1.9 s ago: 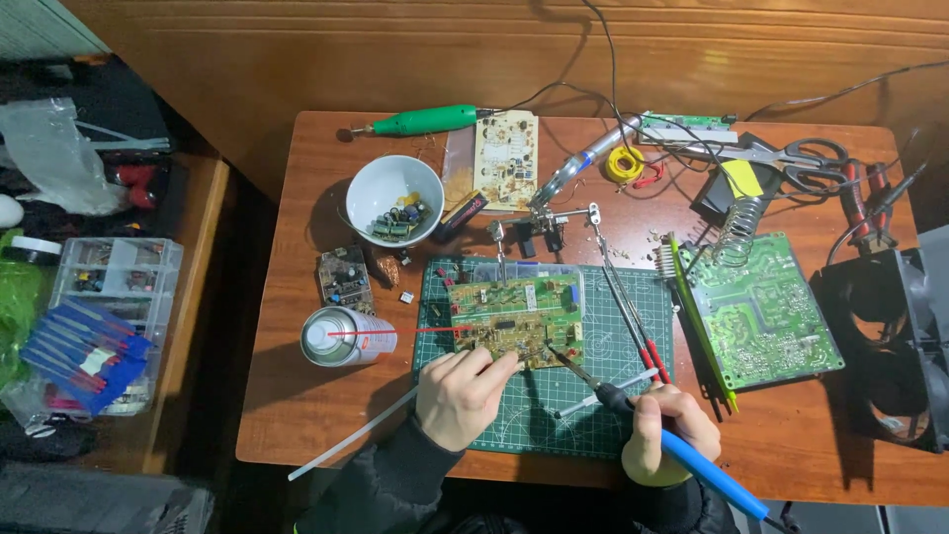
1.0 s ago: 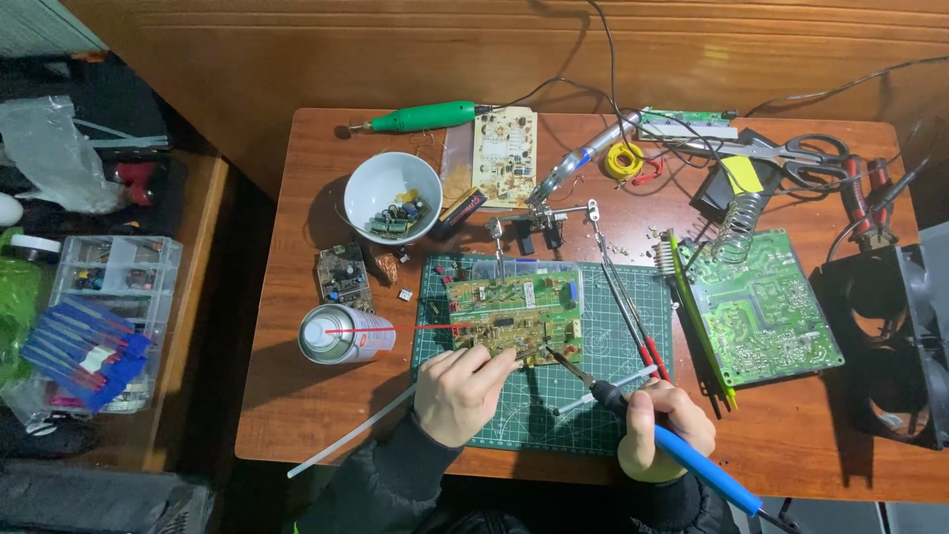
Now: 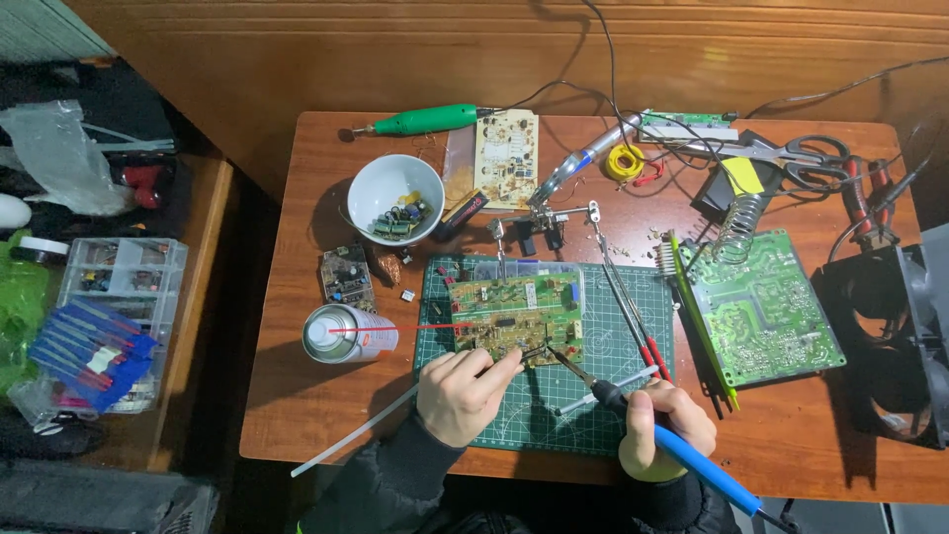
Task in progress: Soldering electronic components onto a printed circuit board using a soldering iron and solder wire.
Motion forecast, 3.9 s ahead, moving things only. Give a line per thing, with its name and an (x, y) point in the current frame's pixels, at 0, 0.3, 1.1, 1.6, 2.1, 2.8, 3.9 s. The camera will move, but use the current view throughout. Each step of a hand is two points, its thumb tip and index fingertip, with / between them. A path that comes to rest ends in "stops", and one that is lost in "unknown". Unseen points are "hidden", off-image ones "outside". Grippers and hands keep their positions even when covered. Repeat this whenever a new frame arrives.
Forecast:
right hand: (639, 391)/(631, 409) (638, 391)/(631, 410) (640, 387)/(634, 404) (653, 401)/(649, 418) (655, 395)/(648, 416) (635, 389)/(634, 414) (626, 382)/(629, 415)

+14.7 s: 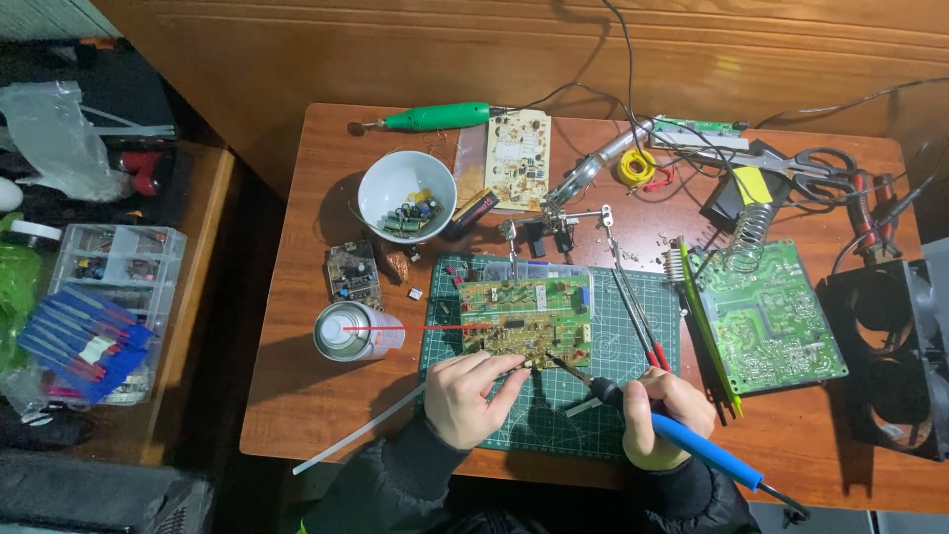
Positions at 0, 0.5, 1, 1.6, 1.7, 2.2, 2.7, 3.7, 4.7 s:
blue-handled soldering iron: (657, 423) (658, 424) (657, 423) (659, 423) (659, 423) (672, 428) (678, 430) (680, 420) (660, 430)
black tweezers: (523, 363) (522, 364) (523, 366) (523, 365) (523, 365) (511, 370) (508, 365) (478, 361) (479, 380)
left hand: (525, 372)/(522, 359) (526, 373)/(522, 359) (525, 372)/(522, 361) (526, 373)/(522, 360) (526, 374)/(522, 360) (523, 370)/(520, 358) (487, 364)/(496, 357) (485, 374)/(489, 360) (497, 379)/(493, 363)
right hand: (633, 377)/(641, 414) (634, 378)/(642, 411) (633, 378)/(640, 411) (633, 377)/(641, 409) (634, 377)/(641, 409) (652, 385)/(645, 408) (660, 389)/(651, 404) (670, 392)/(647, 377) (647, 392)/(628, 393)

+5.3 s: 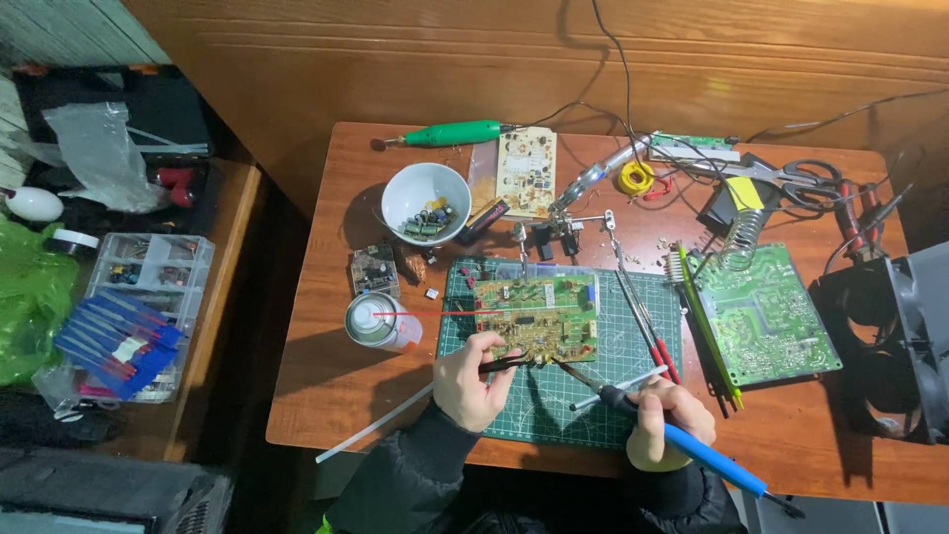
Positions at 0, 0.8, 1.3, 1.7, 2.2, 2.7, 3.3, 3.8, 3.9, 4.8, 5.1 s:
blue-handled soldering iron: (666, 432) (668, 429) (681, 429) (680, 431) (678, 431) (679, 427) (655, 415) (637, 412) stops
black tweezers: (500, 363) (503, 358) (518, 389) (508, 387) (511, 389) (501, 370) (501, 347) (510, 342) stops
left hand: (513, 359)/(500, 342) (517, 357)/(506, 343) (531, 390)/(523, 379) (518, 391)/(515, 379) (511, 391)/(516, 382) (507, 368)/(508, 357) (503, 353)/(503, 338) stops
right hand: (646, 394)/(638, 406) (651, 388)/(640, 402) (677, 399)/(660, 401) (675, 398)/(660, 402) (673, 396)/(657, 405) (672, 392)/(653, 395) (637, 379)/(627, 388) (617, 370)/(610, 388) stops

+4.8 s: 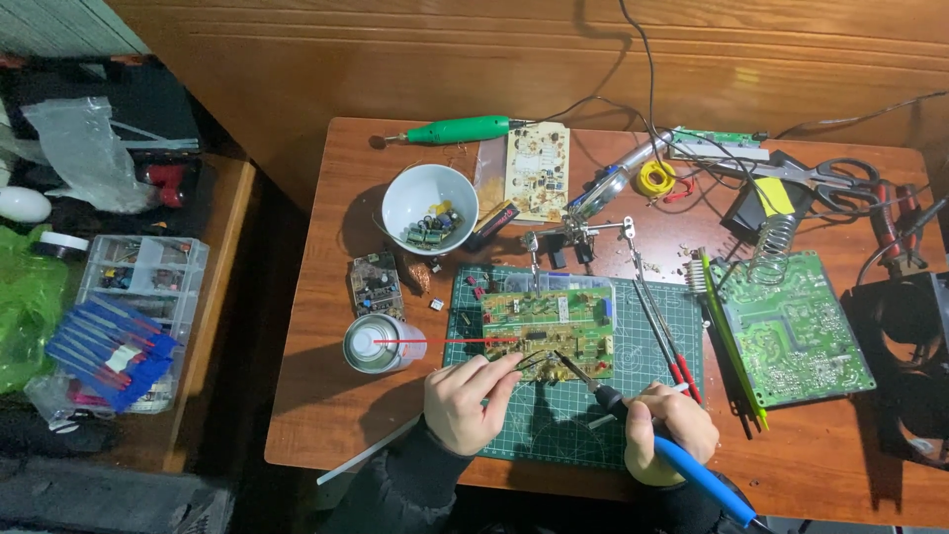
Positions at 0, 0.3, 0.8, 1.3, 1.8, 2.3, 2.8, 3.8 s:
blue-handled soldering iron: (658, 444) (655, 442) (658, 445) (658, 445) (659, 445) (656, 443) (659, 446) (687, 457)
black tweezers: (523, 362) (523, 362) (523, 362) (523, 362) (523, 362) (523, 361) (523, 361) (523, 383)
left hand: (517, 373)/(520, 354) (517, 371)/(520, 354) (517, 374)/(519, 353) (516, 372)/(519, 353) (517, 374)/(519, 353) (517, 372)/(519, 353) (518, 372)/(519, 354) (523, 394)/(521, 378)
right hand: (634, 399)/(631, 421) (632, 399)/(629, 420) (638, 402)/(629, 417) (636, 399)/(628, 417) (637, 398)/(630, 416) (634, 400)/(625, 414) (637, 403)/(629, 418) (677, 425)/(663, 419)

